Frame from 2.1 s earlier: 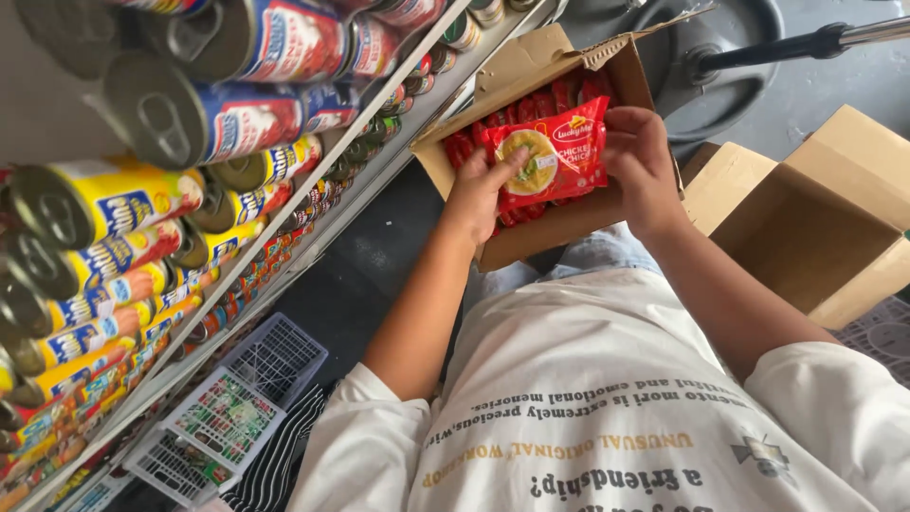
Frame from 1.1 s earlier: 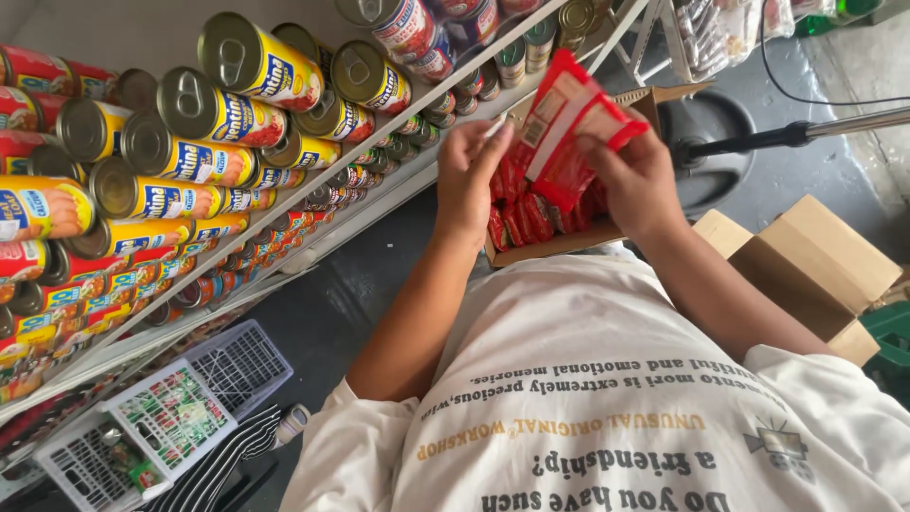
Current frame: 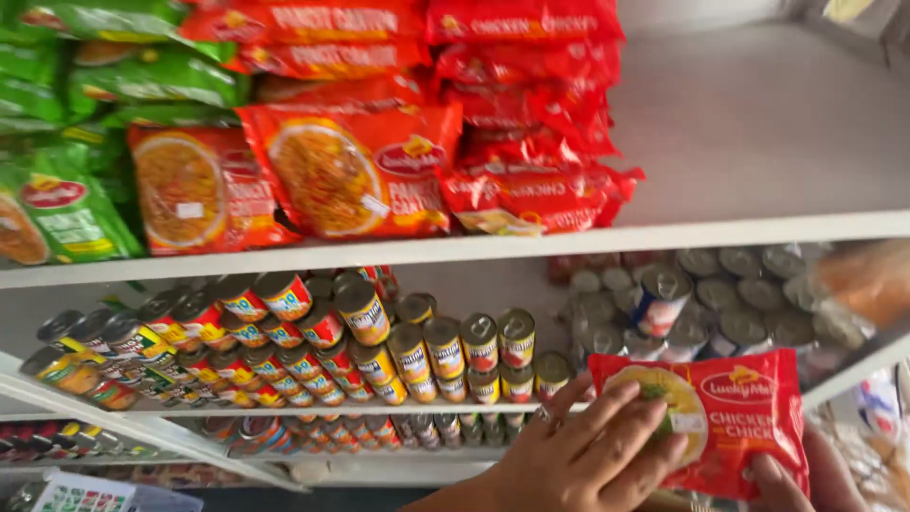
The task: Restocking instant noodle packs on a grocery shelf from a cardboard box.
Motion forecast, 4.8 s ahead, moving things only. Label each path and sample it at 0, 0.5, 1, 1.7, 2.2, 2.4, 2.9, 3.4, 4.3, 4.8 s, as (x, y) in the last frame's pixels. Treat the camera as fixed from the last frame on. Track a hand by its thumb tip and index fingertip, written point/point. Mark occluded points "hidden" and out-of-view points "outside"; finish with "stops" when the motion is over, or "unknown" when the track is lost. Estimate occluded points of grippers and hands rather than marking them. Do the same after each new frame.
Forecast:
red chicken noodle pack: (700, 422) (617, 353) outside outside outside outside stops
red chicken noodle pack: hidden hidden hidden hidden hidden hidden hidden hidden (596, 481) (643, 459)
left hand: (654, 472)/(676, 437) (591, 431)/(618, 365) unknown

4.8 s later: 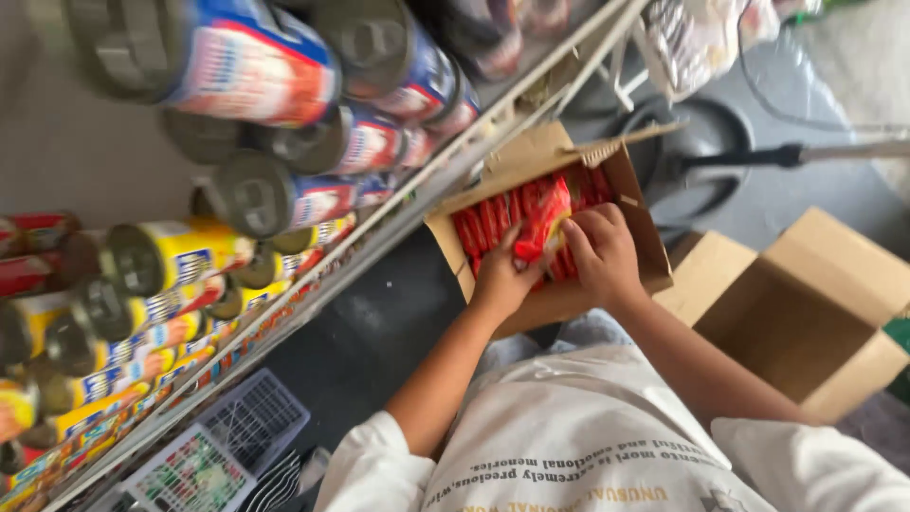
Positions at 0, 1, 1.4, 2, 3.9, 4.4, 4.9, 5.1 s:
red chicken noodle pack: (543, 220) (486, 209) (475, 200) (529, 232) hidden hidden hidden hidden
left hand: (550, 255)/(522, 216) (379, 251)/(413, 231) (347, 261)/(391, 233) (347, 381)/(282, 317) unknown
right hand: (566, 220)/(570, 219) (521, 220)/(531, 212) (446, 301)/(437, 282) (446, 333)/(458, 296) unknown

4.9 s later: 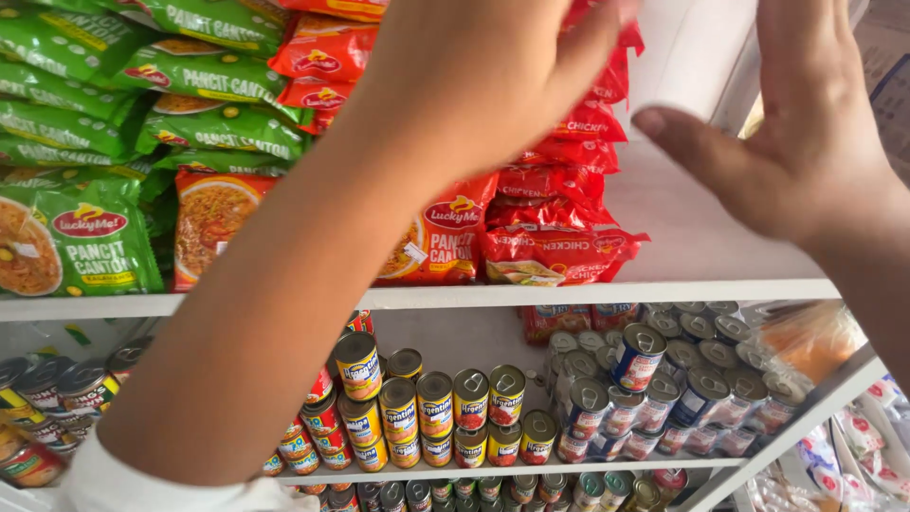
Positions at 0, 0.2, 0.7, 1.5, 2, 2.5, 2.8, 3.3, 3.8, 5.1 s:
red chicken noodle pack: hidden hidden hidden outside outside outside (673, 489) (678, 470) (680, 445) (708, 434)

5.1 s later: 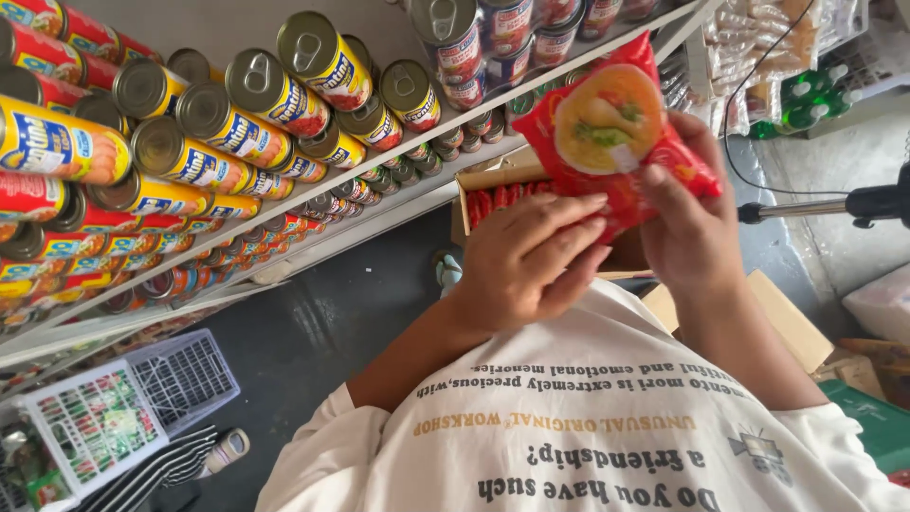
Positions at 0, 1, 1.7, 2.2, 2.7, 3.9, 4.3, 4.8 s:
red chicken noodle pack: (616, 135) hidden outside outside outside outside outside outside

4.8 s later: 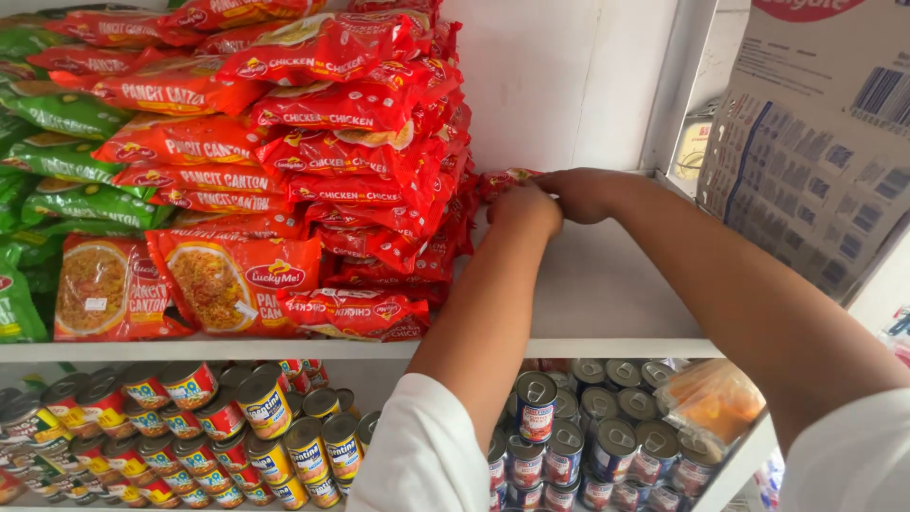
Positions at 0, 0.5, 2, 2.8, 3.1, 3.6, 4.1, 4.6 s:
red chicken noodle pack: (512, 185) (455, 233) stops
left hand: (537, 228)/(517, 177) (558, 276)/(534, 204) outside outside outside outside outside outside
right hand: (545, 214)/(528, 186) (568, 265)/(544, 214) outside outside outside outside outside outside

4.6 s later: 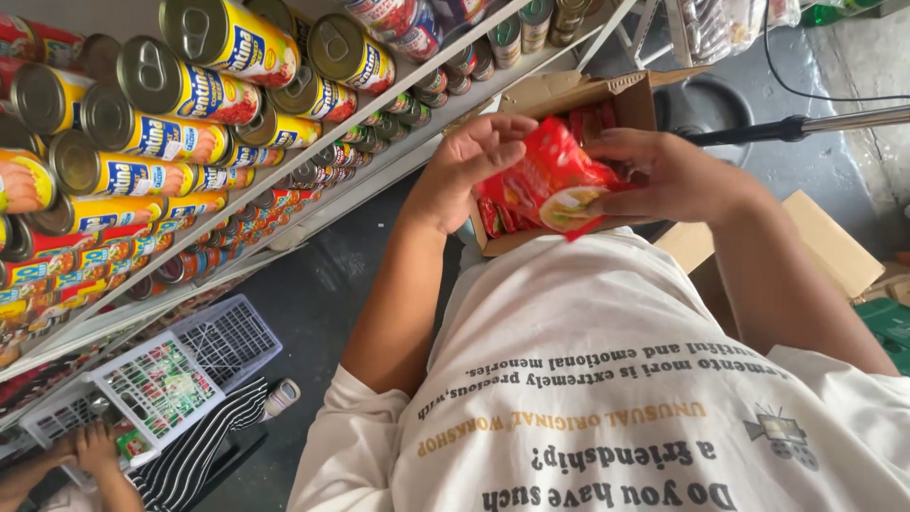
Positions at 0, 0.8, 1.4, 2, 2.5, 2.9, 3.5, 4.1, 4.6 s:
red chicken noodle pack: (557, 182) (557, 166) (579, 133) hidden hidden hidden hidden hidden hidden
left hand: (519, 158)/(526, 125) (507, 132)/(521, 125) (601, 248)/(591, 235) unknown
right hand: (599, 206)/(575, 157) (628, 91)/(625, 98) (609, 168)/(609, 124) unknown

